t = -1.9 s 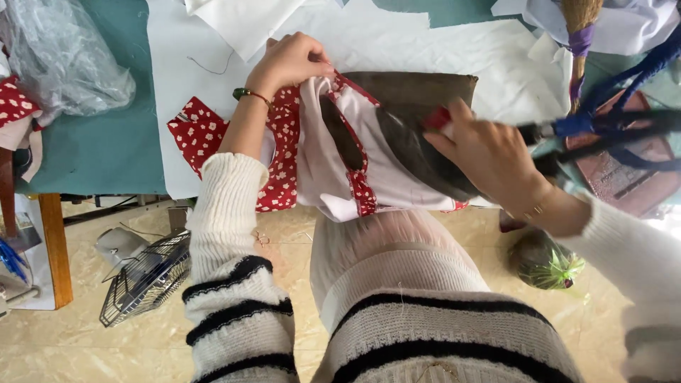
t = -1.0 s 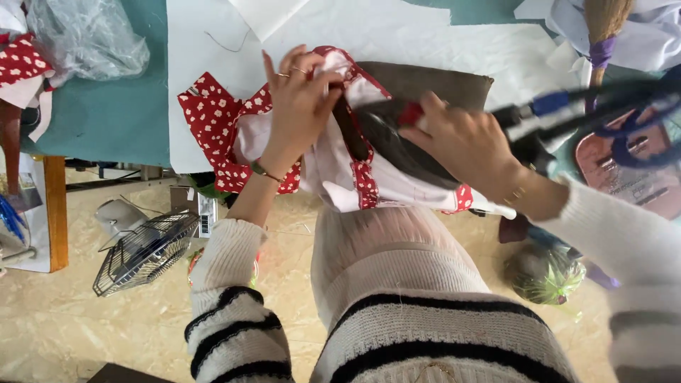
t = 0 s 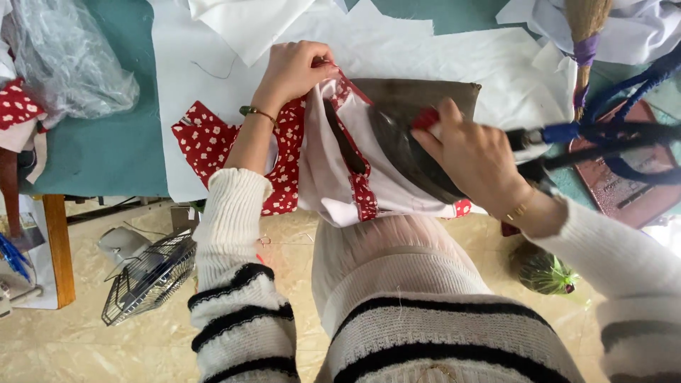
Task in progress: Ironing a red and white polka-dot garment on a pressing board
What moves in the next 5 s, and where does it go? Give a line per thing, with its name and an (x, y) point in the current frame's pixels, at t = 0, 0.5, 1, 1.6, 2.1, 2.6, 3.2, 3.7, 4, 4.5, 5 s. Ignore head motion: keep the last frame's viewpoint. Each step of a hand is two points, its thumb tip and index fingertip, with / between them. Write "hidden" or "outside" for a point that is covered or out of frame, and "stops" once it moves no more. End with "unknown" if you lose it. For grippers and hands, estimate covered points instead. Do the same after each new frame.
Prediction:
dark steam iron with red handle: (442, 149) (474, 165) (595, 205) (635, 197) (635, 197) (635, 197) (635, 197) (635, 197) (642, 193) (484, 127) (401, 126)
red and white dotted garment with white lining: (309, 154) (317, 157) (327, 149) (318, 164) (251, 191) (268, 83) (319, 87) (321, 82) (317, 81) stops
left hand: (339, 68)/(328, 76) (337, 68)/(329, 76) (334, 71)/(330, 76) (327, 82)/(328, 86) (147, 169)/(152, 164) (277, 136)/(282, 125) (366, 164)/(355, 136) (372, 150)/(344, 118) (361, 156)/(334, 128) (351, 171)/(323, 147) (325, 179)/(309, 161)
right hand: (415, 134)/(448, 117) (423, 136)/(456, 120) (590, 186)/(602, 169) (536, 163)/(542, 137) (411, 170)/(409, 164) unknown

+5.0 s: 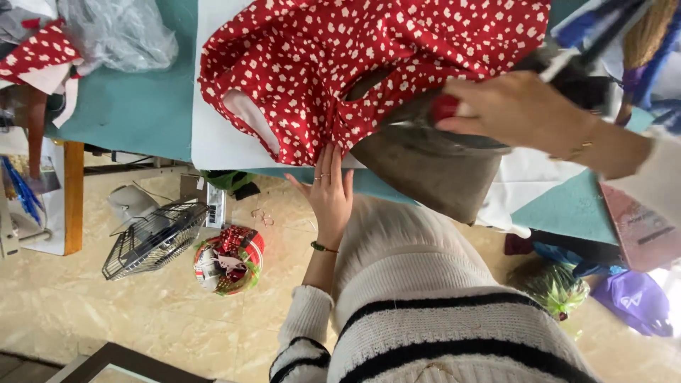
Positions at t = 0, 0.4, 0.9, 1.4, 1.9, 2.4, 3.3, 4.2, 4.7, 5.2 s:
dark steam iron with red handle: (468, 122) (457, 127) (560, 148) (657, 213) outside stops
red and white dotted garment with white lining: (356, 64) (359, 61) (360, 59) (366, 53) (359, 75) (298, 91) (339, 93) (430, 70) (445, 44) (441, 68)
left hand: (350, 167)/(337, 147) (336, 167)/(327, 150) (343, 165)/(330, 148) (356, 114)/(351, 93) (398, 173)/(391, 170) (272, 141)/(257, 122) (513, 36)/(517, 14) (451, 122)/(469, 114) (451, 98)/(493, 82) (476, 168)/(471, 129)
right hand: (444, 125)/(452, 100) (422, 142)/(428, 109) (536, 126)/(559, 123) outside (421, 133)/(412, 138) (397, 98)/(395, 82) (374, 142)/(372, 132) (513, 147)/(535, 135) (558, 98)/(553, 77) (500, 159)/(523, 118)

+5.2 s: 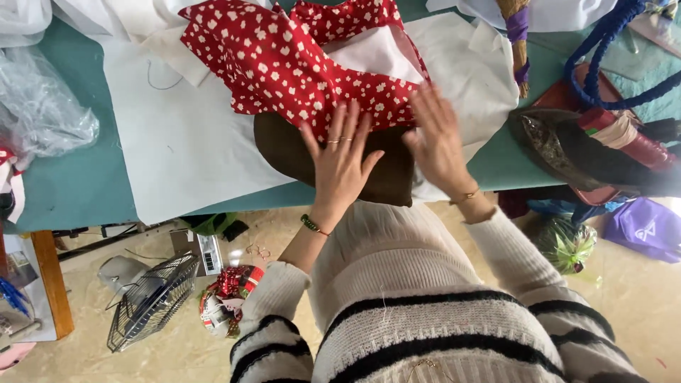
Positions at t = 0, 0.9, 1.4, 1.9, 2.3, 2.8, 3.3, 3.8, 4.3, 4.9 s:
dark steam iron with red handle: (596, 151) (596, 151) (558, 154) (442, 132) (425, 130) (413, 139) (469, 147) (602, 153) (615, 150) (615, 150)
red and white dotted garment with white lining: (319, 69) (322, 71) (326, 70) (311, 79) (309, 82) (304, 80) (310, 84) (315, 82) (314, 81) (188, 83)
left hand: (387, 150)/(370, 115) (342, 139)/(341, 131) (320, 113)/(323, 101) (342, 126)/(316, 83) (344, 161)/(338, 156) (300, 134)/(296, 116) (282, 117)/(274, 94) (287, 64)/(273, 34) (275, 80)/(266, 73) (141, 145)/(144, 154)
right hand: (403, 135)/(412, 92) (560, 135)/(607, 90) (546, 135)/(557, 107) (421, 133)/(435, 109) (414, 139)/(430, 112) (396, 151)/(409, 126) (455, 133)/(473, 117) (603, 130)/(625, 122) (410, 95)/(393, 78) (311, 41)/(325, 37)

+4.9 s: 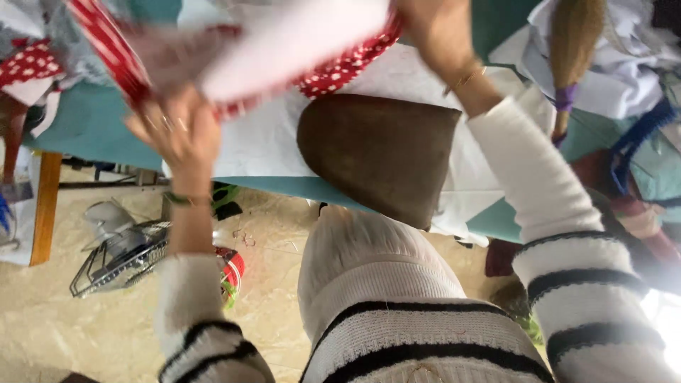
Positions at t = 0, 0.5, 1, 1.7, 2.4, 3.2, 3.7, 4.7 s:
red and white dotted garment with white lining: (266, 53) (317, 105) (364, 85) (425, 109) (410, 93) (413, 106) (402, 109) (415, 105)
brown padded pressing board: (383, 154) (383, 154) (417, 170) (455, 181) (443, 174) stops
left hand: (202, 95)/(202, 105) (325, 204)/(317, 192) (337, 126)/(339, 118) (393, 139)/(396, 149) (398, 138)/(410, 120) (408, 174)/(388, 161) (420, 152)/(408, 103) (422, 147)/(410, 107)
right hand: (385, 52)/(399, 53) (380, 85)/(367, 78) (445, 98)/(439, 82) (543, 151)/(541, 130) (494, 148)/(505, 124) (500, 163)/(503, 148) (469, 133)/(481, 105) (602, 216)/(652, 177)

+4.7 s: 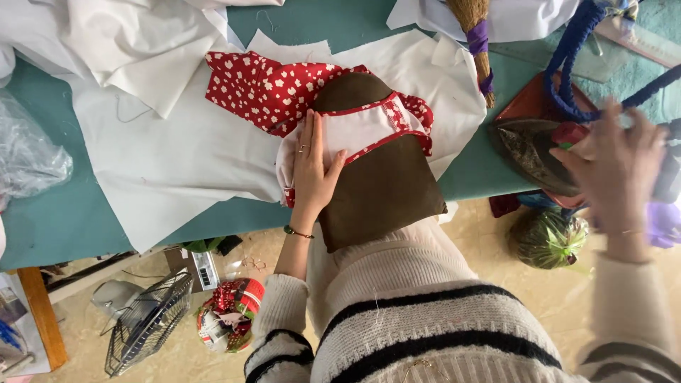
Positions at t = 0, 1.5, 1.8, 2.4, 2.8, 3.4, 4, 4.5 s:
dark steam iron with red handle: (569, 157) (384, 123) (399, 122) (360, 117) (395, 125) (396, 145) (586, 169) (626, 154)
red and white dotted garment with white lining: (319, 112) (285, 116) (293, 114) (286, 116) (294, 112) (301, 113) (321, 114) (328, 116)
left hand: (343, 150)/(316, 116) (323, 153)/(307, 122) (317, 154)/(303, 124) (315, 164)/(302, 138) (304, 172)/(302, 143) (305, 172)/(301, 143) (372, 150)/(357, 114) (368, 162)/(364, 127)
right hand: (547, 153)/(580, 101) (355, 105)/(386, 89) (371, 86)/(398, 70) (324, 99)/(347, 75) (359, 122)/(383, 97) (366, 145)/(385, 120) (586, 158)/(585, 145) (635, 118)/(638, 121)

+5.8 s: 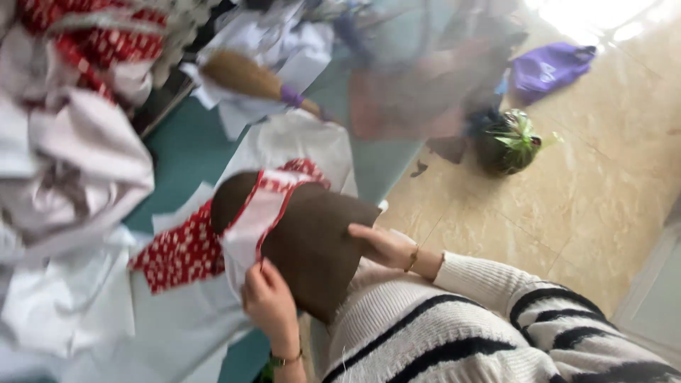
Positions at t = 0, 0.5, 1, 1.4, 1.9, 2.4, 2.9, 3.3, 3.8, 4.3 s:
red and white dotted garment with white lining: (234, 229) (235, 225) (230, 117) (251, 148) (272, 225) (258, 297) (298, 295) (304, 269) (276, 264) (277, 266)
brown padded pressing board: (298, 234) (314, 188) (303, 135) (251, 231) (258, 307) (230, 278) (283, 248) (334, 211) (311, 220) (311, 220)
left hand: (263, 262)/(263, 264) (298, 256)/(272, 262) (228, 220)/(198, 178) (223, 242)/(249, 213) (226, 307)/(246, 281) (172, 325)/(210, 312) (201, 259)/(242, 254) (235, 235)/(231, 234) (265, 234)/(239, 214) (343, 273)/(303, 253)
right hand: (348, 227)/(334, 225) (378, 188)/(354, 192) (364, 150)/(365, 155) (287, 299)/(266, 295) (350, 300)/(325, 289) (284, 276)/(265, 233) (364, 265)/(353, 259) (364, 254)/(352, 247) (367, 262)/(357, 258) (293, 184)/(297, 186)

